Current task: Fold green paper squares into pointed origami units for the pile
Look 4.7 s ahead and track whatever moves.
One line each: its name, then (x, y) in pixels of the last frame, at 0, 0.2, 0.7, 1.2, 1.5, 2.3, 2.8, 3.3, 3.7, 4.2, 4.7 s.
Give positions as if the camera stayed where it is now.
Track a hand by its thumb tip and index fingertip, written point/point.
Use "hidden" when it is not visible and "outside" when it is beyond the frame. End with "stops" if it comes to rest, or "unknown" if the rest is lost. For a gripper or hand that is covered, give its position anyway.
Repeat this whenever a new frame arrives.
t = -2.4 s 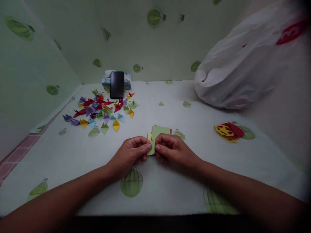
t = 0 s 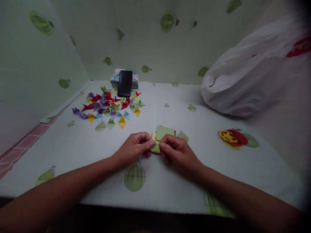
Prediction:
folded green origami paper: (156, 148) (156, 151) (159, 149) (158, 149) (157, 148) (160, 149) (158, 148) (157, 140) (158, 141) stops
left hand: (158, 144)/(151, 149) (158, 146)/(155, 151) (159, 147)/(150, 154) (158, 144)/(155, 152) (156, 144)/(155, 151) (160, 148)/(157, 152) (164, 150)/(157, 155) (162, 145)/(156, 145) (160, 145)/(153, 147) (159, 143)/(157, 147) (158, 143)/(155, 143)
right hand: (158, 144)/(164, 152) (157, 148)/(165, 156) (160, 144)/(164, 154) (161, 146)/(166, 156) (160, 146)/(162, 153) (162, 144)/(166, 153) (161, 143)/(168, 155) (159, 143)/(162, 148) (160, 143)/(163, 147) (162, 146)/(163, 146) (161, 146)/(160, 146)

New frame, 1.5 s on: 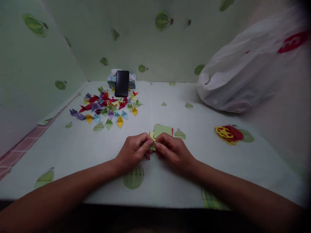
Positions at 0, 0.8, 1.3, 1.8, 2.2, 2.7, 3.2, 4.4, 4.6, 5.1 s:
folded green origami paper: (154, 146) (157, 146) (156, 145) (154, 138) (155, 139) (155, 141) stops
left hand: (154, 142)/(153, 149) (158, 146)/(154, 150) (161, 147)/(155, 152) (159, 142)/(153, 143) (157, 143)/(150, 145) (156, 141)/(154, 145) (155, 141)/(152, 141) (154, 142)/(153, 145) stops
right hand: (157, 144)/(160, 151) (159, 142)/(163, 151) (158, 141)/(166, 152) (156, 141)/(159, 146) (157, 141)/(160, 144) (159, 143)/(160, 144) (159, 144)/(157, 144) (156, 144)/(159, 146) (155, 143)/(157, 142) (155, 146)/(159, 148)

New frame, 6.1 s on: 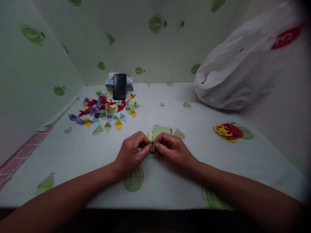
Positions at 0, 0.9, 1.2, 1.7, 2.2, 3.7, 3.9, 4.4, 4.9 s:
folded green origami paper: (153, 146) (156, 140) (155, 140) (156, 146) (156, 149) (154, 152) (154, 153) (153, 154) (154, 150)
left hand: (150, 144)/(150, 149) (149, 144)/(150, 147) (149, 140)/(147, 141) (152, 142)/(149, 139) (153, 143)/(153, 143) (155, 151)/(154, 142) (154, 151)/(153, 142) (154, 153)/(153, 144) (154, 149)/(152, 141)
right hand: (154, 146)/(158, 149) (156, 140)/(163, 142) (157, 143)/(164, 149) (157, 138)/(159, 144) (155, 141)/(158, 146) (152, 149)/(159, 149) (152, 149)/(158, 148) (154, 151)/(157, 148) (151, 150)/(156, 146)

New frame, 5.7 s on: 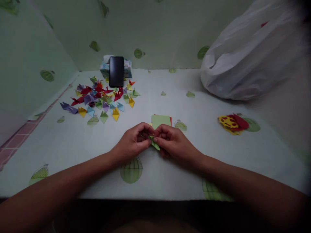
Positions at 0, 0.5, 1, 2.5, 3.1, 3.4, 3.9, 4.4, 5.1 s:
folded green origami paper: (155, 143) (154, 141) (154, 142) (153, 139) (154, 141) (154, 141) (153, 147) (153, 146) (151, 135)
left hand: (154, 141)/(154, 135) (156, 140)/(154, 133) (156, 140)/(153, 133) (154, 138)/(149, 137) (153, 138)/(148, 140) (154, 136)/(150, 139) (154, 138)/(152, 139) (151, 136)/(149, 140) (149, 133)/(144, 134)

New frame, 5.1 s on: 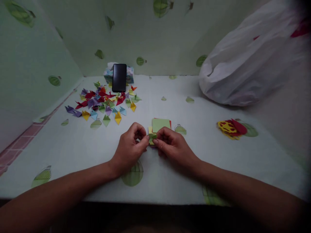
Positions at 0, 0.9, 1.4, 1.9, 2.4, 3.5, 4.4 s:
folded green origami paper: (152, 138) (153, 145) (153, 147) (153, 148) (154, 149) (153, 152) (153, 153)
left hand: (151, 136)/(145, 137) (155, 139)/(152, 141) (154, 140)/(153, 143) (154, 140)/(153, 143) (155, 142)/(153, 144) (153, 145)/(152, 147) (156, 146)/(153, 148)

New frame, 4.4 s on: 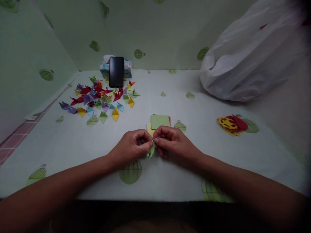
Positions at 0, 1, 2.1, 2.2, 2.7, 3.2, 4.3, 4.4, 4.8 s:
folded green origami paper: (152, 150) (151, 149) (150, 154) (150, 158) (150, 152) (151, 152) (150, 149) stops

